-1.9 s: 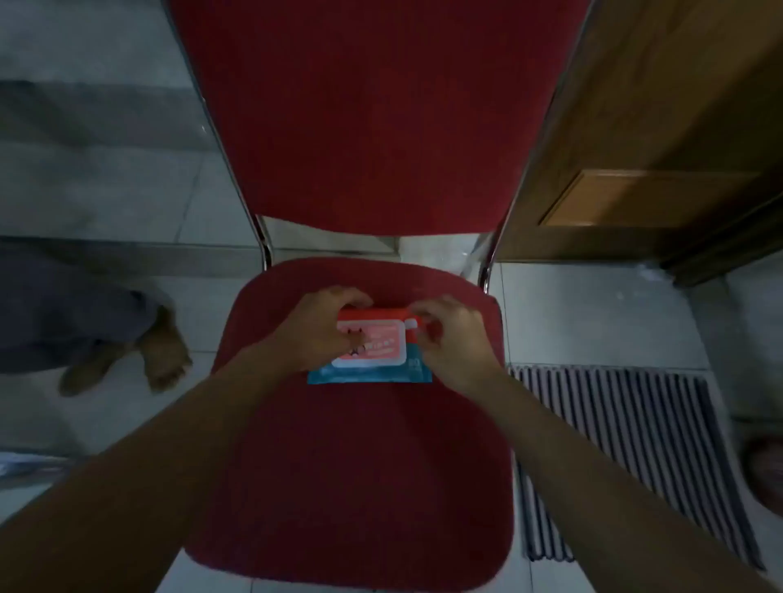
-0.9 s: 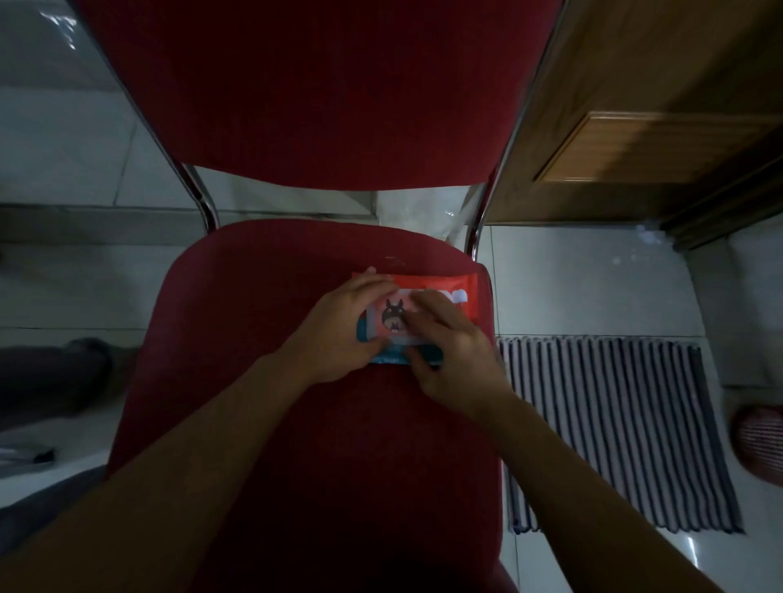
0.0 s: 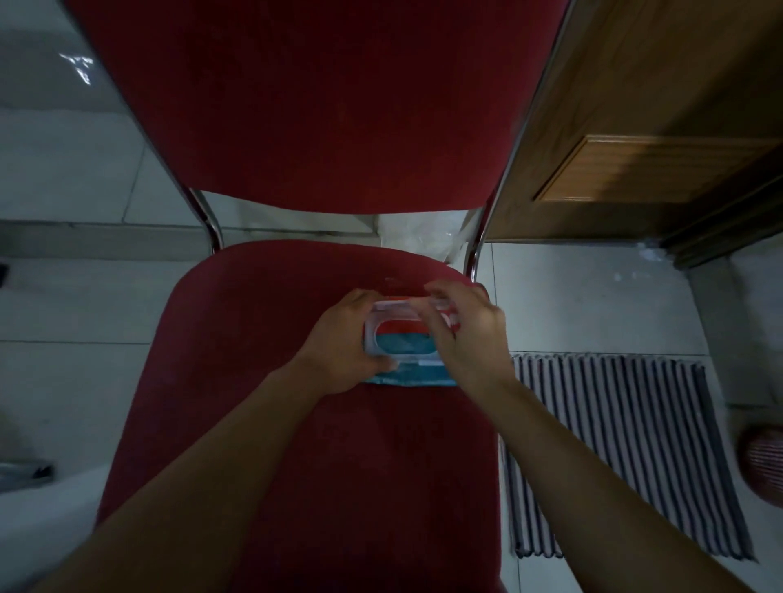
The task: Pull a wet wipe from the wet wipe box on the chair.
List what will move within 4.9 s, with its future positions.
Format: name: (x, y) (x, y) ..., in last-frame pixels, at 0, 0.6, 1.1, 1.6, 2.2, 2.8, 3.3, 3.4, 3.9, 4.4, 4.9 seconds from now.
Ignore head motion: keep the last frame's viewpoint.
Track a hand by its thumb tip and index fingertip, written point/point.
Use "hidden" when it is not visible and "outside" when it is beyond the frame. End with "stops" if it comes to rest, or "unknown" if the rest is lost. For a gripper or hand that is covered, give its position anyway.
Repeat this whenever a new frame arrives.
red and teal wet wipe pack with flip lid: (414, 342) (401, 328) (407, 324) (413, 324) (399, 325) (389, 327) (390, 326) (392, 326) (395, 329) stops
white wet wipe: hidden hidden hidden hidden hidden hidden hidden (395, 319) (397, 316) (398, 309) (401, 281)
left hand: (398, 361)/(393, 298) (383, 352)/(375, 289) (426, 320)/(392, 285) (416, 319)/(406, 310) (350, 322)/(375, 281) (363, 321)/(390, 256) (359, 321)/(388, 259) (357, 323)/(383, 259) (356, 324)/(382, 258) (358, 326)/(382, 260) (385, 282)/(398, 269)
right hand: (413, 297)/(424, 286) (436, 307)/(425, 271) (435, 332)/(427, 278) (438, 331)/(428, 278) (422, 325)/(422, 276) (400, 324)/(407, 322) (406, 306)/(406, 311) (407, 305)/(407, 310) (406, 302)/(396, 309) (404, 295)/(399, 303) (401, 299)/(417, 297)

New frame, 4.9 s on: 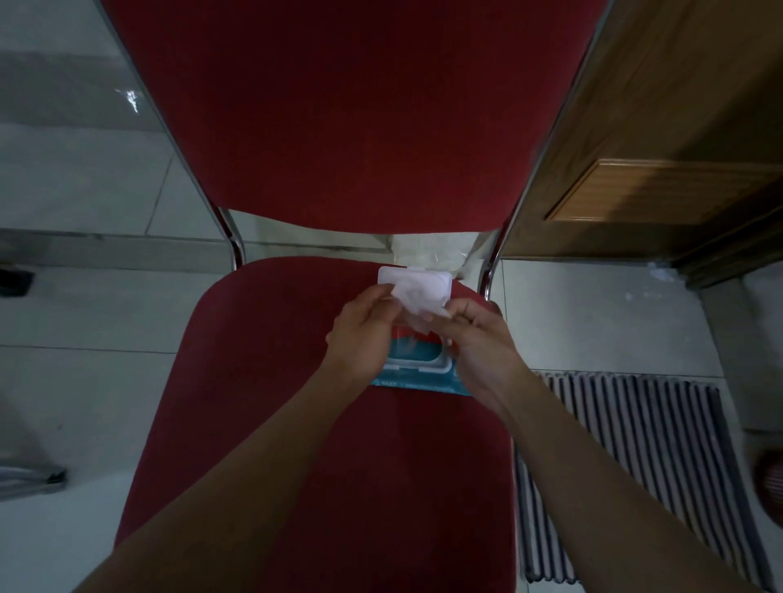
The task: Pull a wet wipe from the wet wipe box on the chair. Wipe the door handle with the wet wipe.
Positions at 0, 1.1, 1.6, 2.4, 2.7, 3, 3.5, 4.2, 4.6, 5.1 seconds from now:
white wet wipe: (418, 301) (757, 111) hidden hidden hidden hidden hidden hidden hidden hidden
left hand: (403, 301)/(415, 289) (669, 34)/(687, 139) unknown
right hand: (418, 318)/(434, 317) outside unknown

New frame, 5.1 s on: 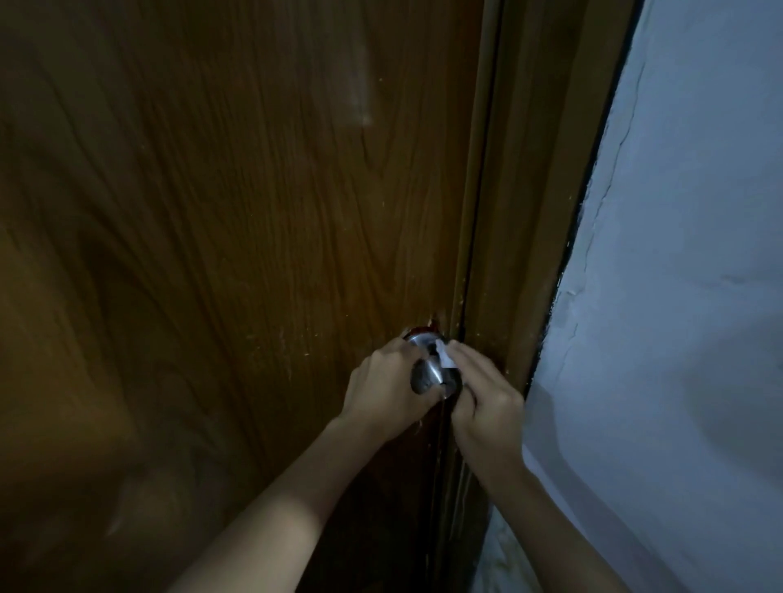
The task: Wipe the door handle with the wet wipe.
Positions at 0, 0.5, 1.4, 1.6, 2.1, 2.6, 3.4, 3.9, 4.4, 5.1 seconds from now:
white wet wipe: (445, 356) (431, 363) (461, 390) (456, 391) (459, 392) (438, 366) (440, 357) (436, 420) (406, 405) (435, 360)
left hand: (443, 382)/(436, 344) (444, 380)/(436, 347) (444, 382)/(436, 346) (445, 382)/(435, 344) (444, 382)/(434, 344) (444, 378)/(434, 348) (444, 378)/(436, 345) (424, 406)/(407, 356) (398, 399)/(396, 387) (415, 386)/(428, 350)
right hand: (464, 376)/(450, 344) (451, 379)/(439, 344) (448, 392)/(449, 354) (440, 391)/(437, 354) (446, 387)/(442, 362) (446, 395)/(443, 360) (452, 386)/(443, 344) (434, 396)/(416, 388) (437, 409)/(447, 390) (449, 382)/(443, 344)

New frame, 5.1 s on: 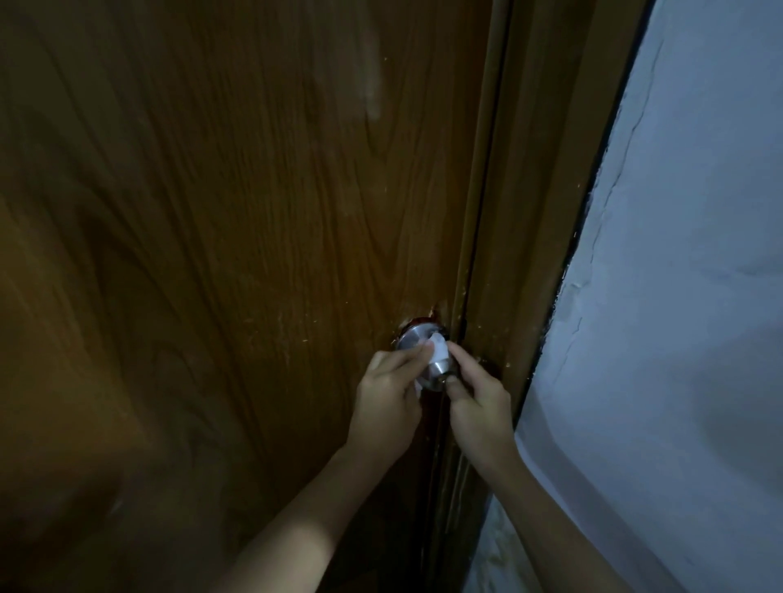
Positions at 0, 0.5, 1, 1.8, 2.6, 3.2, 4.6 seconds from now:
white wet wipe: (436, 351) (439, 404) (427, 410) (432, 340) (431, 388) (431, 384) (432, 349)
left hand: (414, 376)/(428, 340) (423, 423)/(446, 403) (410, 405)/(425, 387) (400, 370)/(411, 354) (399, 383)/(412, 348) (408, 392)/(418, 352) (405, 402)/(416, 359)
right hand: (449, 373)/(444, 335) (455, 372)/(448, 338) (468, 394)/(456, 367) (440, 383)/(431, 342) (439, 378)/(424, 375) (436, 417)/(436, 374) (421, 365)/(413, 344)

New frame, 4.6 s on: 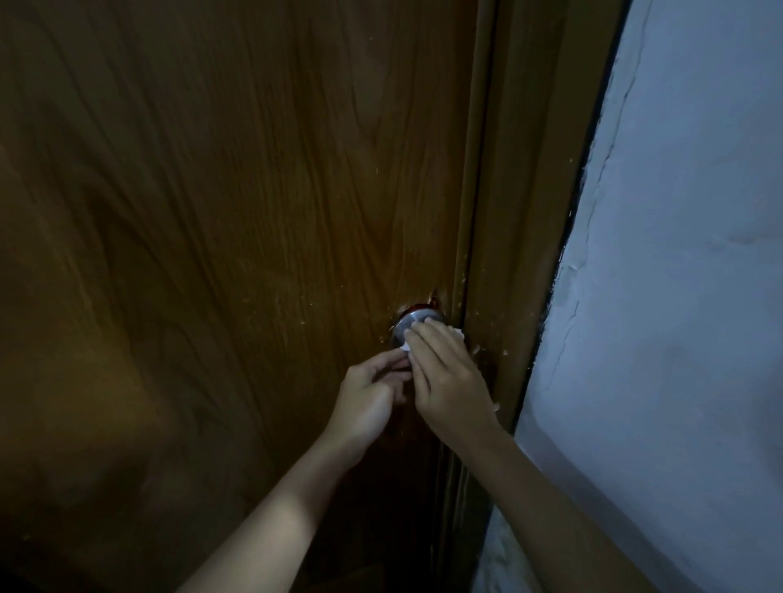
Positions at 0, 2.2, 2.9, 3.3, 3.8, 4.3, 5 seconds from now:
white wet wipe: (428, 335) hidden (420, 301) (387, 323) (394, 371) (381, 378) (439, 316)
right hand: (414, 350)/(410, 330) (433, 355)/(438, 324) (414, 360)/(438, 333) (415, 362)/(439, 336) (415, 365)/(437, 339) stops

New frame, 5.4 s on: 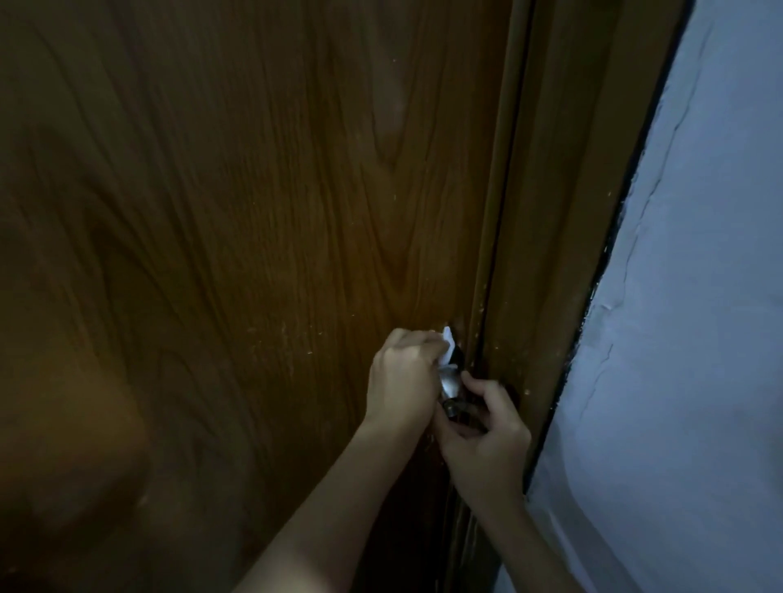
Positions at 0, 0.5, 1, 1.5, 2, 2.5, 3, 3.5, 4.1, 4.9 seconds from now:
white wet wipe: (447, 345) (459, 348) (408, 369) (407, 384) (421, 412) (481, 392) (448, 357) (460, 353) (454, 366) (446, 385)
left hand: (430, 360)/(441, 351) (436, 368)/(446, 364) (402, 371)/(397, 349) (413, 396)/(405, 385) (420, 412)/(423, 402) (460, 402)/(441, 348) (450, 383)/(451, 364) (446, 391)/(453, 355) (453, 403)/(452, 352) (426, 411)/(443, 351)
right hand: (429, 407)/(450, 376) (425, 404)/(449, 376) (427, 405)/(454, 375) (424, 405)/(452, 377) (430, 420)/(467, 376) (486, 403)/(492, 379) (434, 365)/(434, 331) (439, 354)/(437, 353) (470, 376)/(429, 378) (444, 405)/(453, 369)

